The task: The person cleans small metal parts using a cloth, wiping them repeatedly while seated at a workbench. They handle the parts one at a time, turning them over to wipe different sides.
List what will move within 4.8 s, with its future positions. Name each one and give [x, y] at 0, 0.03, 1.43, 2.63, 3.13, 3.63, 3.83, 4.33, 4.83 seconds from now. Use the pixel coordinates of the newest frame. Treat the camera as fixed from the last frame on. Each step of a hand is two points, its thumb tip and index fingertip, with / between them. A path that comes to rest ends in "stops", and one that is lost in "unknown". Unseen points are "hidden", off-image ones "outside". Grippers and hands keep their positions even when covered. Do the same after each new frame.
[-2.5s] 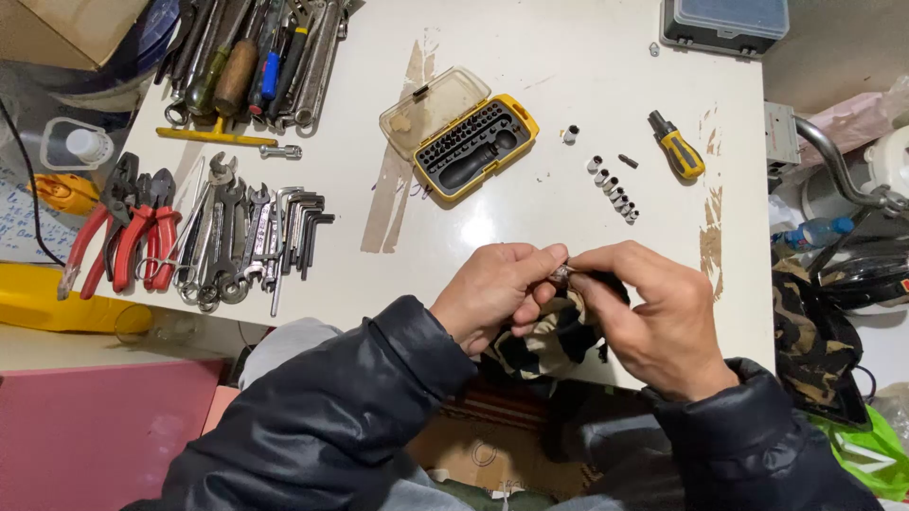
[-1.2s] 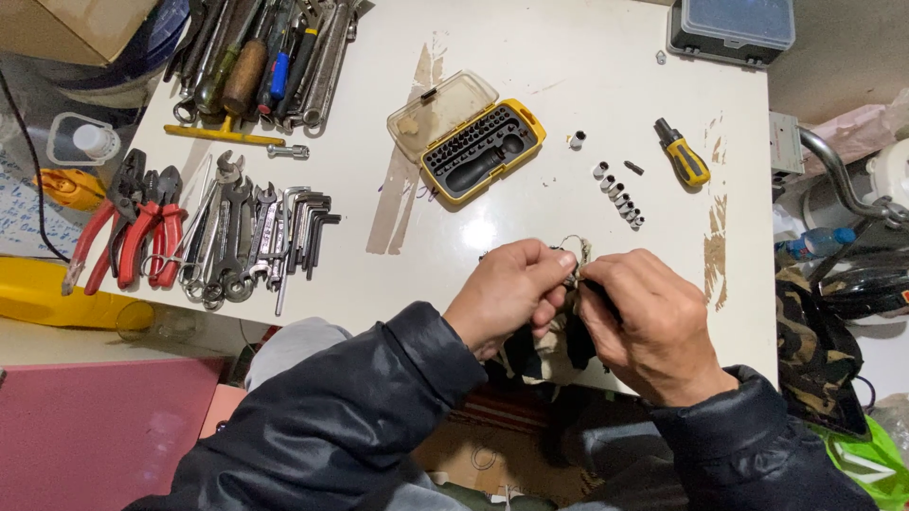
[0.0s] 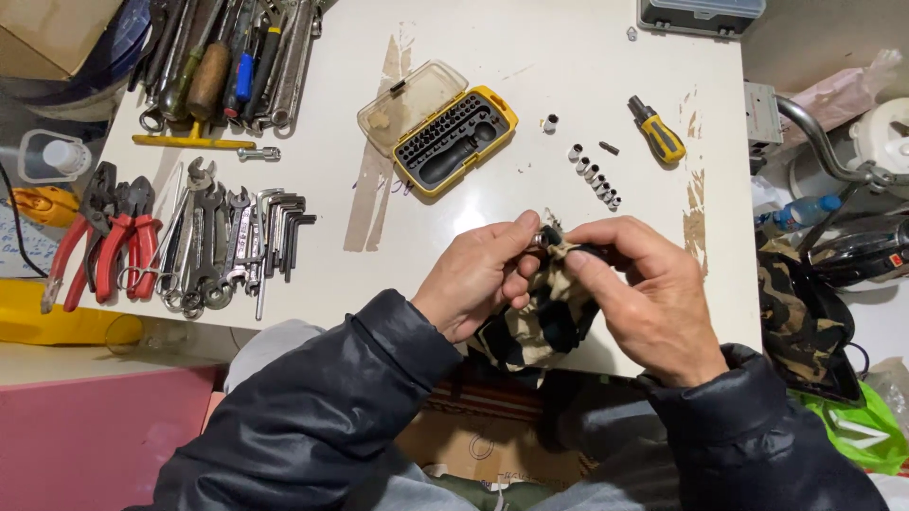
black and beige striped cloth: [545, 315] [546, 315] [557, 328] [549, 309] [548, 297] [545, 296] [539, 302] [537, 313] [540, 314]
small chrome socket: [541, 240] [542, 240] [557, 274] [547, 237] [541, 230] [534, 223] [531, 221] [548, 239] [547, 240]
left hand: [533, 213]/[540, 249] [536, 216]/[540, 251] [550, 256]/[545, 267] [542, 233]/[539, 228] [514, 203]/[526, 206] [518, 207]/[520, 199] [522, 207]/[525, 201] [543, 238]/[551, 220] [542, 237]/[542, 232]
right hand: [571, 258]/[564, 241] [567, 260]/[560, 242] [563, 280]/[559, 268] [571, 232]/[566, 217] [608, 233]/[590, 214] [599, 237]/[602, 203] [573, 245]/[581, 212] [562, 256]/[560, 232] [562, 253]/[562, 234]

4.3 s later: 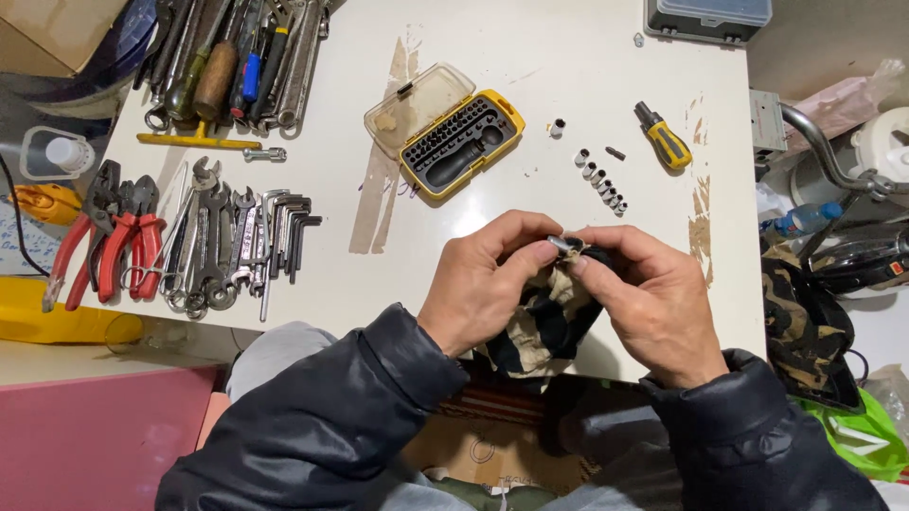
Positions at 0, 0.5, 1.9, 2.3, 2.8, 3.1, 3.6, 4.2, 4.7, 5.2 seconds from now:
black and beige striped cloth: [547, 318] [550, 319] [550, 333] [548, 333] [556, 332] [543, 335] [550, 337] [545, 338] [549, 340] [552, 332]
small chrome socket: [558, 244] [557, 245] [567, 265] [562, 267] [569, 271] [555, 262] [566, 271] [553, 286] [553, 287] [555, 275]
left hand: [553, 243]/[561, 224] [552, 242]/[552, 237] [557, 260]/[564, 262] [554, 259]/[558, 263] [557, 264]/[564, 268] [547, 248]/[552, 259] [556, 263]/[558, 263] [558, 270]/[537, 282] [548, 273]/[545, 289] [550, 272]/[548, 278]
right hand: [572, 261]/[570, 237] [572, 258]/[572, 239] [577, 271]/[580, 264] [576, 275]/[573, 269] [570, 280]/[572, 266] [561, 294]/[566, 257] [579, 282]/[572, 271] [584, 298]/[564, 287] [568, 292]/[562, 277] [565, 287]/[562, 267]

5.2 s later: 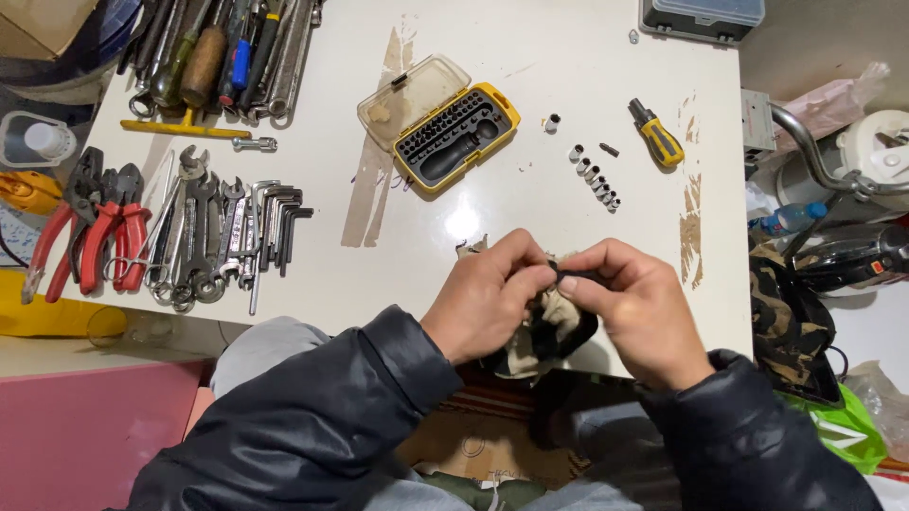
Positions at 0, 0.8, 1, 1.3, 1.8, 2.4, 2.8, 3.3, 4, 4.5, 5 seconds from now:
small chrome socket: [552, 270] [549, 250] [551, 259] [561, 278] [555, 253] [560, 273] [551, 280] [565, 256] [556, 247] [551, 266] [549, 270]
left hand: [547, 267]/[545, 273] [544, 227]/[547, 260] [548, 232]/[549, 271] [556, 266]/[550, 282] [544, 234]/[547, 253] [554, 257]/[547, 274] [552, 260]/[542, 282] [555, 245]/[558, 249] [549, 247]/[549, 252] [548, 255]/[546, 269] [545, 255]/[545, 266]
right hand: [562, 282]/[559, 262] [577, 261]/[582, 232] [563, 273]/[562, 245] [572, 286]/[565, 263] [572, 269]/[566, 249] [570, 288]/[566, 269] [554, 290]/[548, 279] [572, 269]/[572, 234] [570, 261]/[571, 240] [553, 286]/[553, 269] [551, 283]/[552, 272]

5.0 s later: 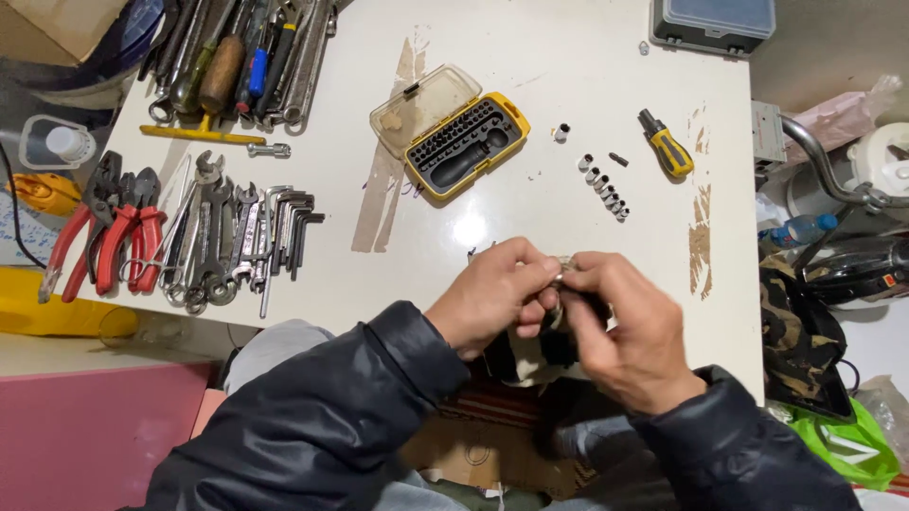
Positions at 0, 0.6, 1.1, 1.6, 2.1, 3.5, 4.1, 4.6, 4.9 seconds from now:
black and beige striped cloth: [545, 346] [568, 329] [561, 327] [570, 297] [553, 321] [562, 319] [548, 316] [547, 308] [550, 285]
small chrome socket: [558, 278] hidden hidden [556, 235] [550, 242] [561, 257] [560, 245] [548, 235] [517, 199]
left hand: [555, 263]/[555, 274] [558, 269]/[559, 269] [558, 263]/[560, 265] [545, 236]/[546, 229] [545, 238]/[546, 243] [560, 263]/[565, 238] [554, 242]/[563, 232] [555, 249]/[547, 235] [516, 203]/[519, 190]
right hand: [561, 291]/[562, 280] [574, 272]/[562, 259] [578, 265]/[572, 257] [644, 213]/[619, 211] [561, 265]/[558, 227] [568, 259]/[580, 230] [578, 257]/[591, 218] [583, 279]/[579, 224] [612, 301]/[591, 229]

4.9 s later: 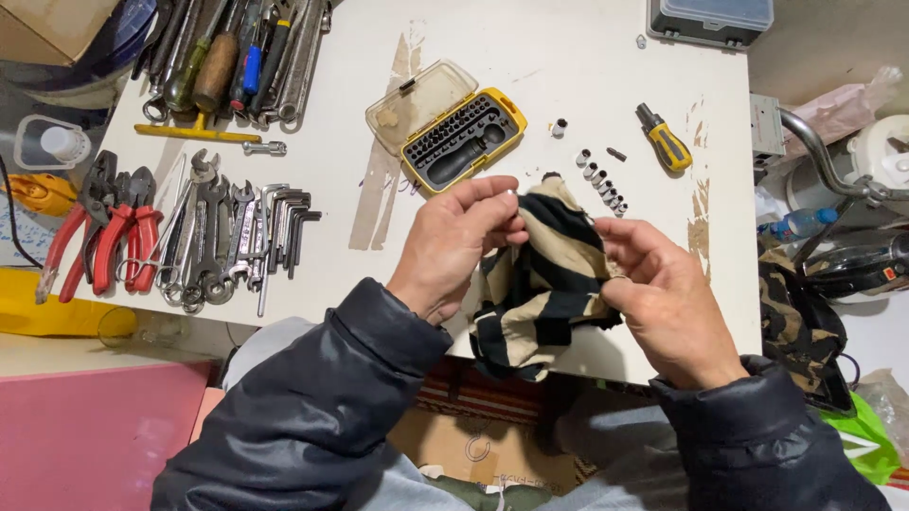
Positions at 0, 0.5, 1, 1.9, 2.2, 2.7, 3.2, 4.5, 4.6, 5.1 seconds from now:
black and beige striped cloth: [547, 281] [534, 299] [544, 312] [540, 310] [539, 307] [540, 308] [538, 306] [548, 306] [547, 306] [540, 308]
small chrome socket: [513, 194] [536, 216] hidden hidden hidden hidden hidden hidden hidden hidden
left hand: [511, 199]/[515, 185] [531, 215]/[537, 202] [555, 247]/[558, 238] [545, 239]/[551, 242] [543, 239]/[547, 233] [547, 238]/[547, 234] [542, 237]/[546, 231] [560, 242]/[563, 243] [555, 239]/[558, 238] [553, 228]/[562, 234]
right hand: [609, 297]/[587, 225] [584, 276]/[578, 263] [565, 250]/[566, 230] [555, 247]/[556, 243] [557, 244]/[555, 229] [559, 238]/[557, 224] [552, 244]/[554, 231] [580, 231]/[560, 235] [573, 231]/[558, 231] [561, 237]/[558, 215]

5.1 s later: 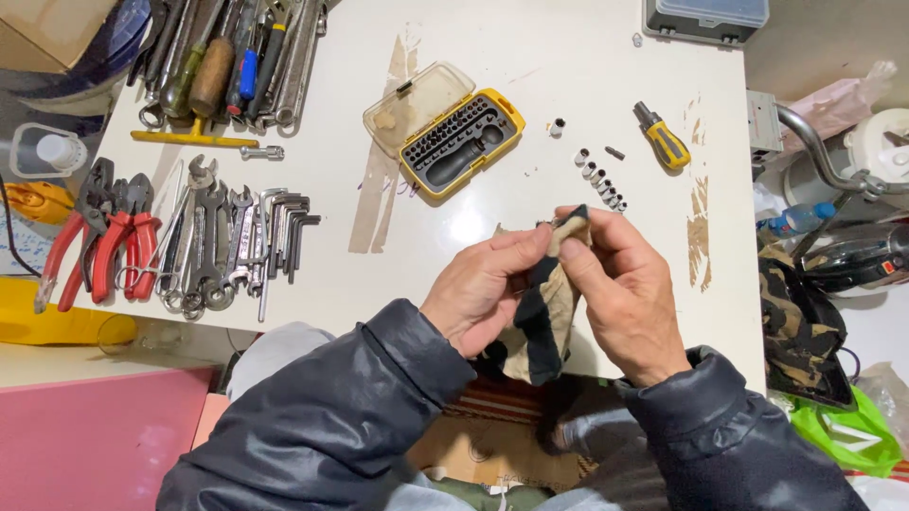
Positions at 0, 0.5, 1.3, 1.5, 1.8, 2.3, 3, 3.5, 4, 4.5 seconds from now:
black and beige striped cloth: [543, 309] [546, 304] [536, 291] [531, 298] [543, 303] [543, 303] [542, 307] [540, 311] [541, 307] [554, 303]
left hand: [555, 228]/[563, 234] [555, 229]/[559, 233] [520, 209]/[532, 209] [540, 214]/[547, 214] [548, 233]/[553, 238] [547, 223]/[558, 237] [541, 229]/[552, 261] [543, 231]/[553, 262] [538, 226]/[547, 258] [557, 235]/[569, 256]
right hand: [563, 238]/[559, 216] [574, 231]/[559, 227] [593, 213]/[596, 204] [565, 229]/[562, 209] [577, 220]/[563, 217] [567, 239]/[562, 223] [550, 253]/[547, 222] [557, 248]/[557, 219] [548, 244]/[549, 220] [559, 225]/[567, 218]

